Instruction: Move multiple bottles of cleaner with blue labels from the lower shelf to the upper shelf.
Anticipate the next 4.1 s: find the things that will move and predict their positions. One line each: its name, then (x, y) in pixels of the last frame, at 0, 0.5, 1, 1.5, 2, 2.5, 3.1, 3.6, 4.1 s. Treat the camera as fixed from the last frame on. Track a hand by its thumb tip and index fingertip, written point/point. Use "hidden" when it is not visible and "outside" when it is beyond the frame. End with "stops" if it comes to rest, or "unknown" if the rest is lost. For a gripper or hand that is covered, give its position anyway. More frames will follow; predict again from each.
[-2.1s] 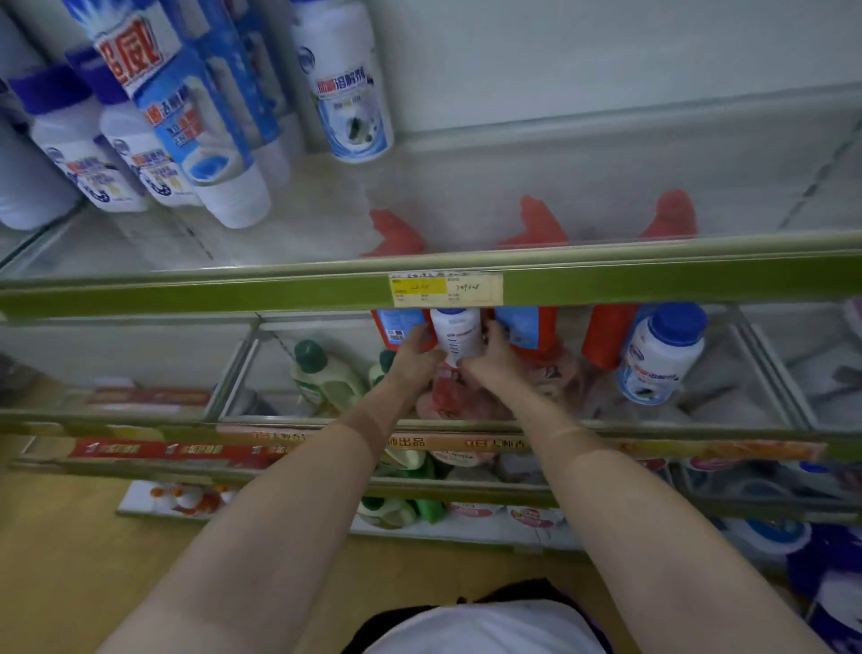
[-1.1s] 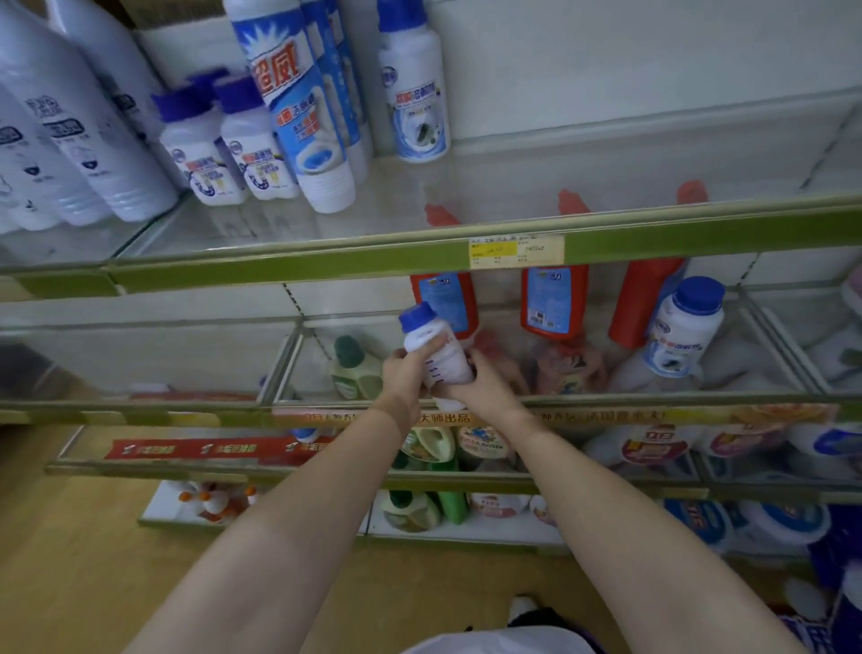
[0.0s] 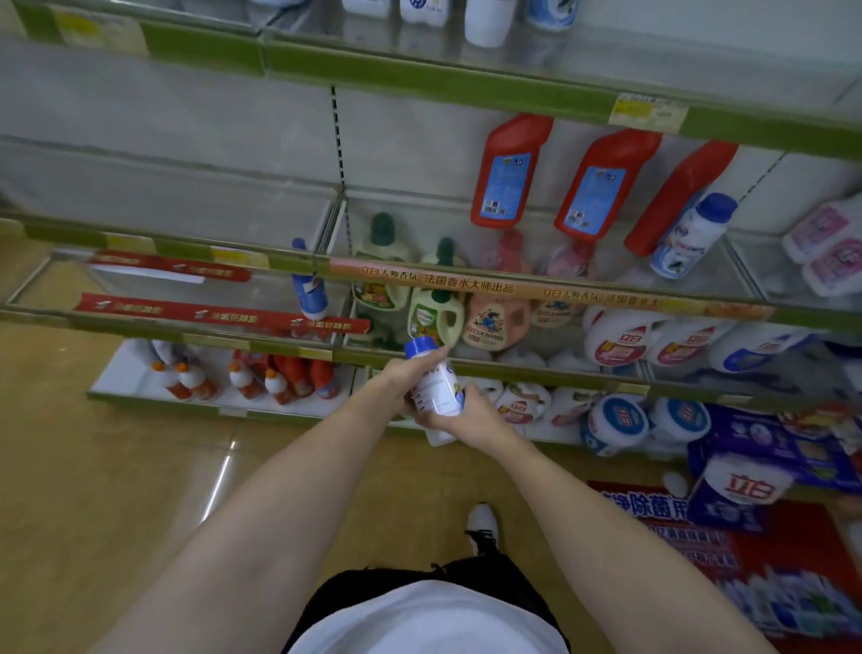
white cleaner bottle with blue cap: (434, 380) (428, 375) (417, 370) (437, 315) (516, 140) outside outside outside outside
left hand: (458, 353)/(441, 375) (430, 331)/(437, 353) (427, 340)/(417, 349) (446, 284)/(439, 284) (547, 98)/(531, 94) outside outside outside outside
right hand: (415, 416)/(449, 400) (412, 408)/(432, 397) (396, 418)/(431, 392) (407, 367)/(437, 340) (467, 209)/(503, 180) (555, 56)/(613, 21) (538, 40)/(568, 37) (530, 32)/(574, 21) (560, 39)/(560, 32)

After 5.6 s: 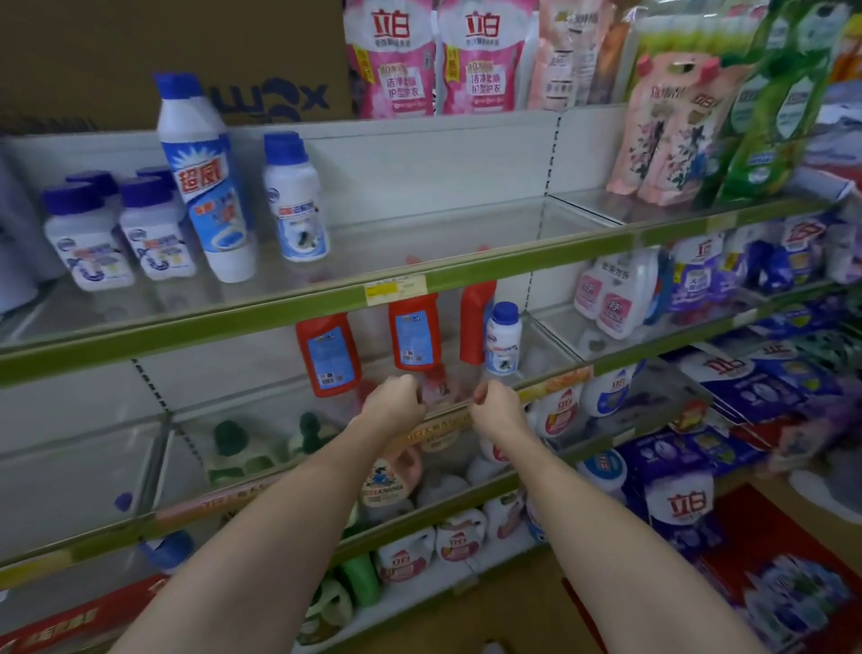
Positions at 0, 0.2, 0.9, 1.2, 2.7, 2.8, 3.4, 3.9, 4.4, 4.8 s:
white cleaner bottle with blue cap: (502, 341) (502, 341) (500, 336) (494, 343) (371, 510) (366, 513) (348, 500) (343, 488) (342, 434) (341, 296)
left hand: (420, 402)/(417, 407) (450, 378)/(447, 382) (475, 362)/(474, 363) (475, 356)/(474, 351) (364, 450)/(346, 465) (355, 449)/(340, 465) (339, 451)/(334, 460) (333, 441)/(330, 439) (343, 376)/(311, 404) (360, 223)/(321, 235)
right hand: (477, 405)/(477, 402) (496, 383)/(499, 381) (493, 363)/(503, 348) (485, 372)/(496, 356) (379, 582)/(370, 556) (369, 579)/(362, 562) (335, 595)/(386, 503) (344, 575)/(362, 501) (315, 514)/(343, 458) (333, 356)/(333, 327)

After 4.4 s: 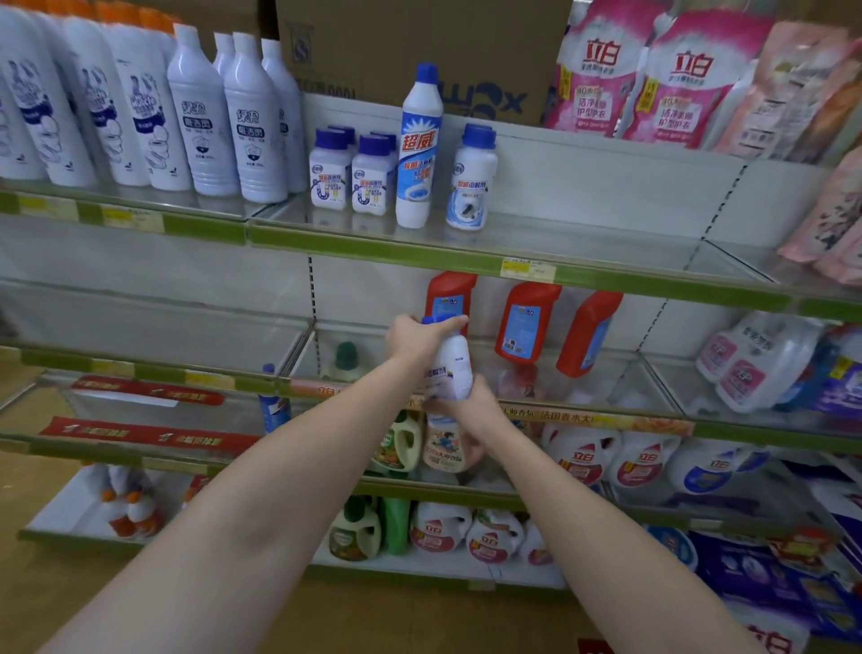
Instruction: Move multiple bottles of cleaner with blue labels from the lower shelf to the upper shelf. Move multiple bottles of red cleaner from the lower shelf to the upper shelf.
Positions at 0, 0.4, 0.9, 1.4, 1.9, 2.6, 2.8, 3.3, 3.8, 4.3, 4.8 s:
white cleaner bottle with blue cap: (448, 363) (489, 253) (496, 180) (471, 199) stops
red angled-neck cleaner bottle: (448, 298) (448, 298) (448, 298) (448, 298) (448, 298) (448, 298) (448, 298) (448, 298) (448, 298) (449, 318) (445, 330)
left hand: (468, 314)/(435, 330) (529, 197)/(494, 201) (552, 118)/(507, 119) (508, 143)/(472, 139) (504, 151)/(472, 160) (419, 301)/(412, 307) (403, 343)/(400, 348) (423, 351)/(421, 350) (427, 344)/(423, 335) (437, 340)/(426, 327) (436, 357)/(420, 327)
right hand: (413, 405)/(441, 383) (470, 292)/(476, 273) (475, 209)/(502, 194) (455, 226)/(480, 206) (456, 222)/(486, 208) (466, 323)/(468, 320) (457, 359)/(459, 354) (465, 370)/(469, 361) (457, 350)/(465, 338) (451, 343)/(461, 329) (453, 369)/(464, 349)

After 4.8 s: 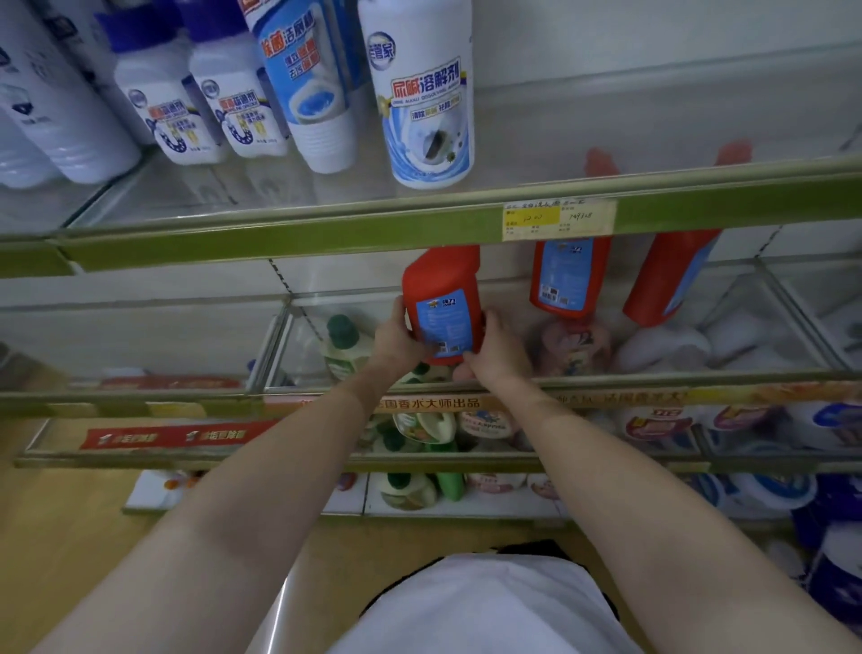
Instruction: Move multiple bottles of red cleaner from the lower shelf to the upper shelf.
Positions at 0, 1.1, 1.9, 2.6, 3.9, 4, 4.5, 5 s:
red angled-neck cleaner bottle: (443, 309) (460, 351) (506, 595) (542, 634) (482, 602) (484, 598) (495, 458) (560, 110)
left hand: (439, 343)/(413, 300) (478, 371)/(442, 319) (508, 507)/(517, 515) (496, 522)/(525, 567) (483, 535)/(482, 535) (483, 531)/(479, 536) (495, 433)/(491, 421) outside
right hand: (468, 351)/(481, 317) (437, 408)/(461, 347) outside/(499, 592) outside/(542, 638) outside/(501, 589) (452, 648)/(491, 593) (472, 534)/(494, 468) (460, 253)/(554, 166)

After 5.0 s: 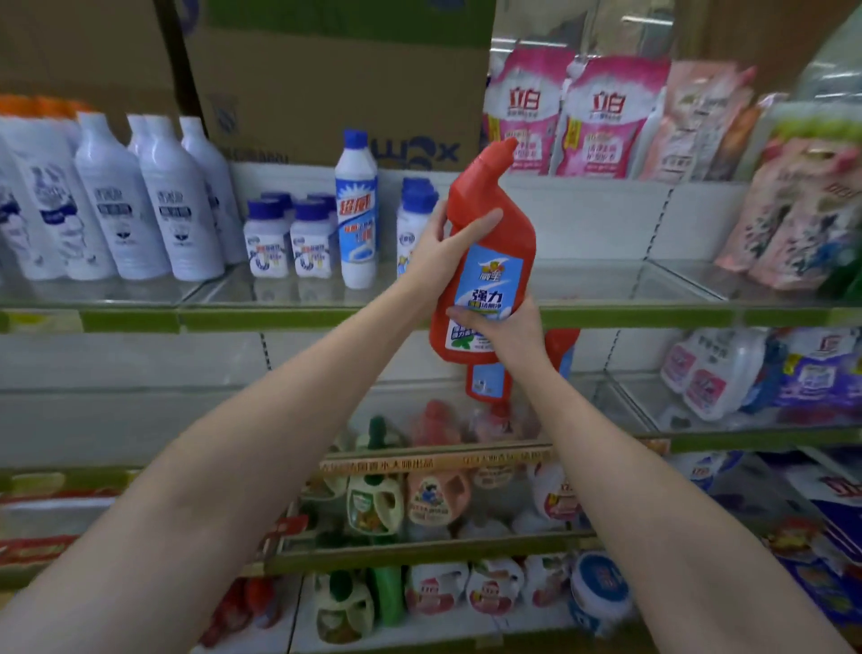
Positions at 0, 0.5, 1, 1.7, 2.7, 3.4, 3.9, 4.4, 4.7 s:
red angled-neck cleaner bottle: (485, 267) (506, 217) (481, 206) (480, 204) (480, 223) stops
red angled-neck cleaner bottle: (489, 380) (489, 380) (489, 380) (489, 380) (489, 380) (489, 380) (494, 363) (494, 371) (490, 386)
left hand: (501, 225)/(483, 209) (522, 178)/(513, 129) (495, 164)/(473, 134) (481, 161)/(464, 142) (484, 414)/(471, 408) (471, 398)/(473, 390) (480, 384)/(464, 363) (491, 401)/(469, 385) (491, 415)/(462, 393)
right hand: (449, 313)/(483, 288) (474, 252)/(514, 235) (461, 234)/(493, 224) (476, 237)/(501, 231) (513, 423)/(520, 423) (507, 393)/(510, 386) (508, 365)/(513, 346) (509, 338)/(508, 344) (495, 360)/(501, 358)

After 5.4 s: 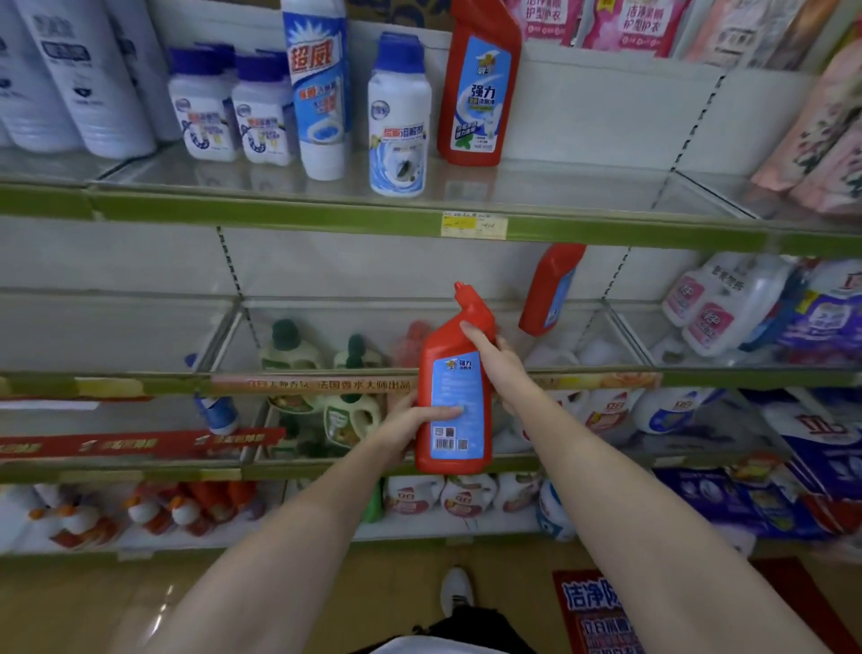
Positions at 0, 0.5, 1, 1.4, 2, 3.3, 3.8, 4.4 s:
red angled-neck cleaner bottle: (454, 391) (445, 460) (413, 456) (404, 478) (388, 482) (419, 216) (504, 72) (518, 90)
left hand: (466, 418)/(456, 402) (450, 462)/(452, 472) (396, 437)/(442, 465) (403, 455)/(422, 493) (369, 448)/(376, 487) (365, 153)/(419, 223) (458, 20)/(502, 92) outside
right hand: (458, 323)/(470, 336) (456, 376)/(462, 412) (445, 372)/(415, 406) (390, 423)/(399, 433) (392, 405)/(415, 419) (451, 114)/(434, 141) outside (560, 10)/(559, 36)

